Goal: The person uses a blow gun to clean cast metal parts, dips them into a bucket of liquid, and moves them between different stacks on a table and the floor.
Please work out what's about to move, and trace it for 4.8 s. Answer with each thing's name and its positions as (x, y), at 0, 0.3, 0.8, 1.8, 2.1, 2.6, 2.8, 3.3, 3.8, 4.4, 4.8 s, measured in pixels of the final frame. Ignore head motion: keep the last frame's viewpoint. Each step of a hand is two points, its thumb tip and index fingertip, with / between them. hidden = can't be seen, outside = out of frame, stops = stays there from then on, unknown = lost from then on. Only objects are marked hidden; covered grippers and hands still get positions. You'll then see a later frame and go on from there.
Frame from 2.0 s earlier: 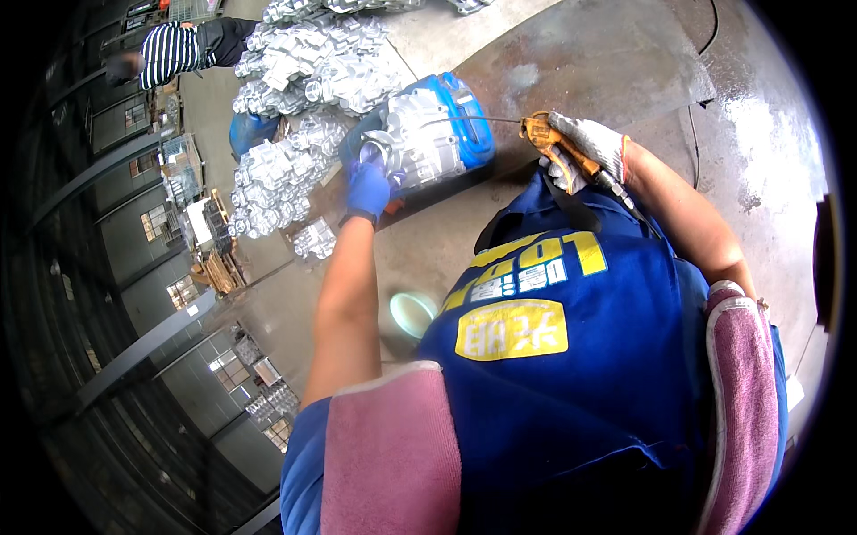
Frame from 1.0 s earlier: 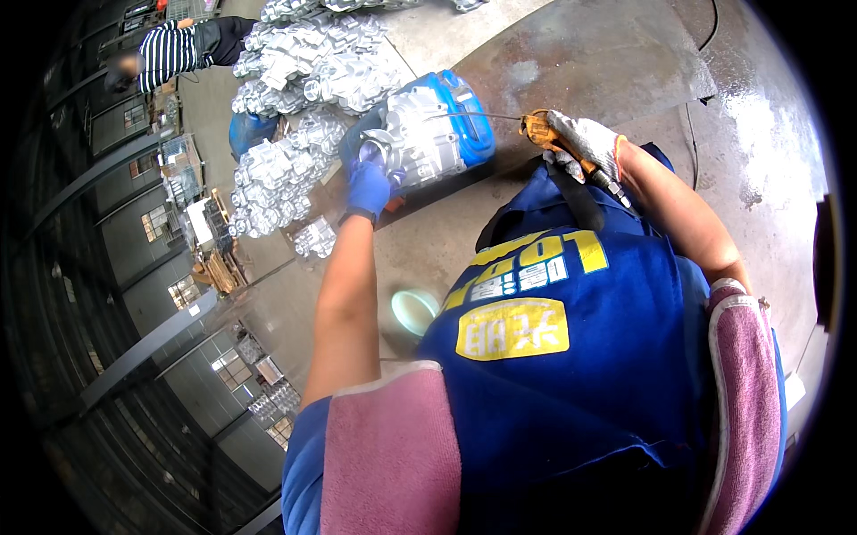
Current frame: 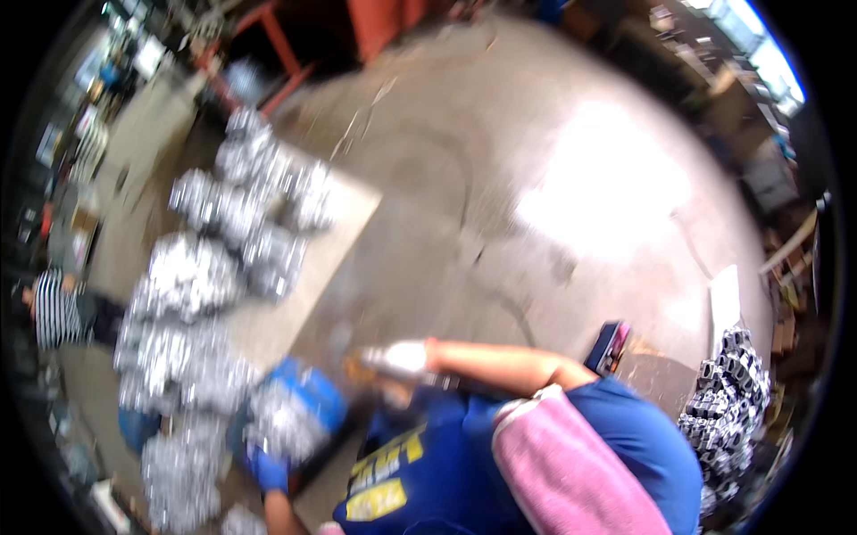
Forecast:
orange blow gun with long nozzle: (364, 365) (400, 356) (407, 359) (148, 101) (148, 91) (108, 44) (124, 44) (359, 313) (286, 288) (177, 44) (167, 156)
cast aluminium housing: (284, 420) (283, 400) (286, 403) (285, 413) (284, 407) (283, 405) (281, 400) (280, 401) (281, 412) stops
left hand: (287, 453)/(256, 438) (288, 443)/(281, 448) (290, 439)/(277, 449) (289, 430)/(280, 429) (289, 422)/(277, 425) (293, 418)/(279, 421) (298, 412)/(284, 415) (293, 409)/(279, 412) (287, 422)/(274, 424) (290, 426)/(273, 425) (272, 419)/(263, 416)
right hand: (367, 364)/(357, 374) (398, 354)/(399, 371) (406, 352)/(422, 377) (126, 83)/(166, 133) (116, 68)/(163, 121) (95, 36)/(138, 96) (123, 45)/(164, 80) (352, 316)/(342, 318) (283, 283)/(305, 312) (151, 11)/(187, 70) (159, 181)/(192, 189)

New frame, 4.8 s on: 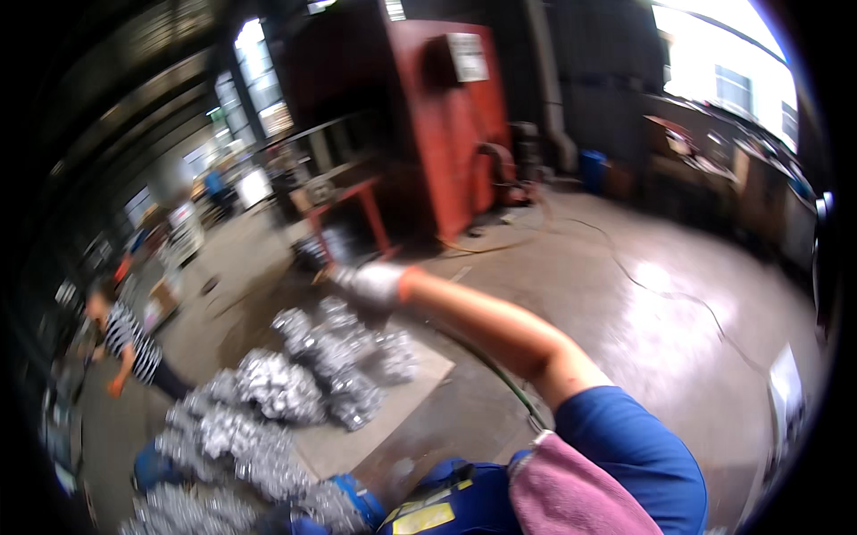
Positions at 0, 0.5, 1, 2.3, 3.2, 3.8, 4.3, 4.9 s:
orange blow gun with long nozzle: (337, 281) (369, 236) (436, 447) (443, 452) (461, 454) (440, 459) (424, 464) (417, 460)
left hand: (316, 513)/(308, 510) (329, 516)/(308, 512) (337, 518)/(319, 515) (347, 501)/(338, 496) (320, 526)/(316, 526) (357, 492)/(349, 487) (309, 500)/(296, 495) (315, 518)/(309, 521)
right hand: (333, 292)/(346, 304) (357, 218)/(382, 259) (433, 445)/(427, 449) (436, 436)/(432, 456) (456, 439)/(454, 459) (436, 446)/(431, 465) (418, 449)/(411, 464) (414, 445)/(404, 460)

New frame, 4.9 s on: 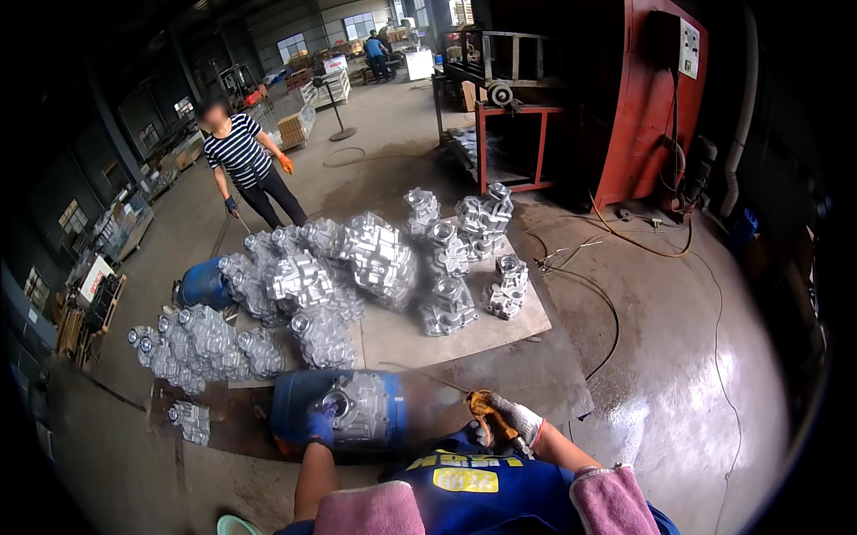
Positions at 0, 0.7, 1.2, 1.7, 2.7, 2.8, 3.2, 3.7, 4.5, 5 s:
orange blow gun with long nozzle: (485, 412) (479, 407) (472, 405) (472, 402) (442, 416) (440, 418) (441, 420) (466, 407) (511, 398) (491, 397)
cast aluminium housing: (358, 408) (329, 409) (321, 414) (323, 412) (336, 409) (335, 409) (338, 410) (323, 405) (332, 391) (325, 397)
left hand: (334, 403)/(326, 403) (286, 401)/(297, 403) (282, 420)/(287, 420) (279, 418)/(287, 417) (286, 398)/(303, 403) (285, 399)/(303, 402) (290, 399)/(306, 404) (293, 400)/(292, 394) (379, 389)/(368, 387) (367, 377)/(360, 375)
right hand: (492, 396)/(472, 405) (485, 389)/(472, 407) (480, 392)/(466, 408) (480, 387)/(466, 408) (447, 413)/(444, 429) (446, 419)/(442, 428) (449, 440)/(442, 424) (472, 390)/(460, 405) (509, 397)/(500, 403) (497, 394)/(483, 390)

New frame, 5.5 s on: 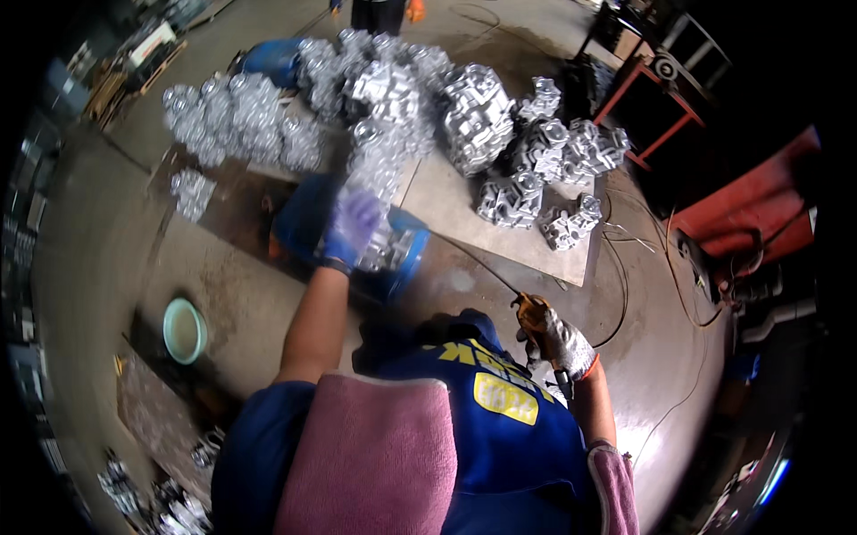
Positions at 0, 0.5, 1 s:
orange blow gun with long nozzle: (533, 318) (491, 248) (504, 273)
cast aluminium housing: (375, 230) (372, 237) (353, 221)
left hand: (340, 193)/(362, 189) (332, 206)/(341, 206) (310, 197)/(306, 210)
right hand: (536, 308)/(518, 310) (481, 247)/(487, 261) (496, 260)/(486, 259)

